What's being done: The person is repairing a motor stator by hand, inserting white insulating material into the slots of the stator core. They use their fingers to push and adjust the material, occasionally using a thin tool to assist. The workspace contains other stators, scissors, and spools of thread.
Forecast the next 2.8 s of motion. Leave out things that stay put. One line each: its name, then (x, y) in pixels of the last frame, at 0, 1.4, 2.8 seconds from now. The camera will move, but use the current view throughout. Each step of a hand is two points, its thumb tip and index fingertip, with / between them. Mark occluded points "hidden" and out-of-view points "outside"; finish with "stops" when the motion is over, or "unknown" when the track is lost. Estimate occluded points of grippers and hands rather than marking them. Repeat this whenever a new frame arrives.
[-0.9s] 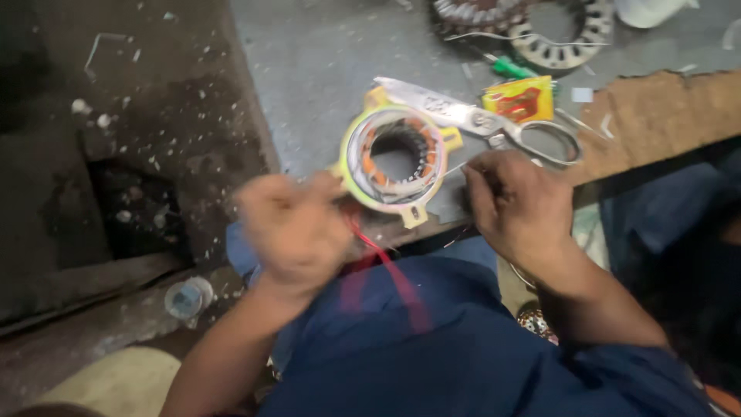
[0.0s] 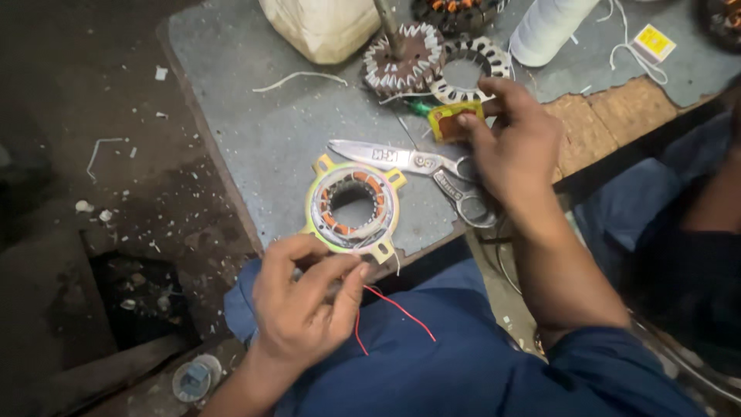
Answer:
small yellow and red sachet: (456, 120) (389, 208) (424, 237)
large metal scissors: (424, 163) (442, 231) (446, 156)
left hand: (361, 266)/(349, 255) (389, 224)/(377, 185) (403, 242)/(401, 229)
right hand: (462, 120)/(481, 90) (438, 311)/(457, 243) (444, 237)/(442, 228)

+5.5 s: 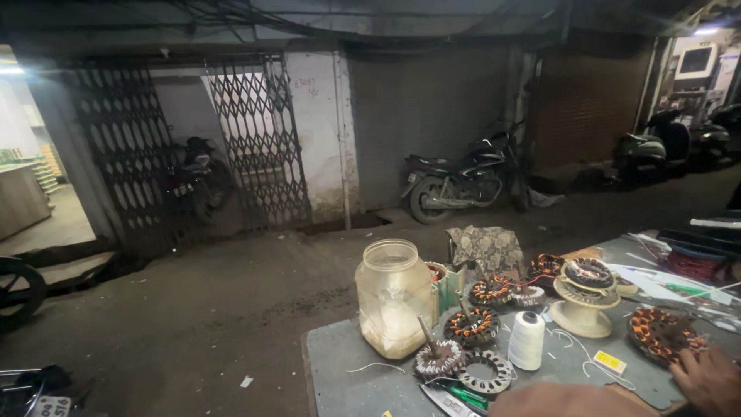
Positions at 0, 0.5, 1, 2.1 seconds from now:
right hand: (655, 363)/(654, 345) (655, 354)/(656, 343) outside outside

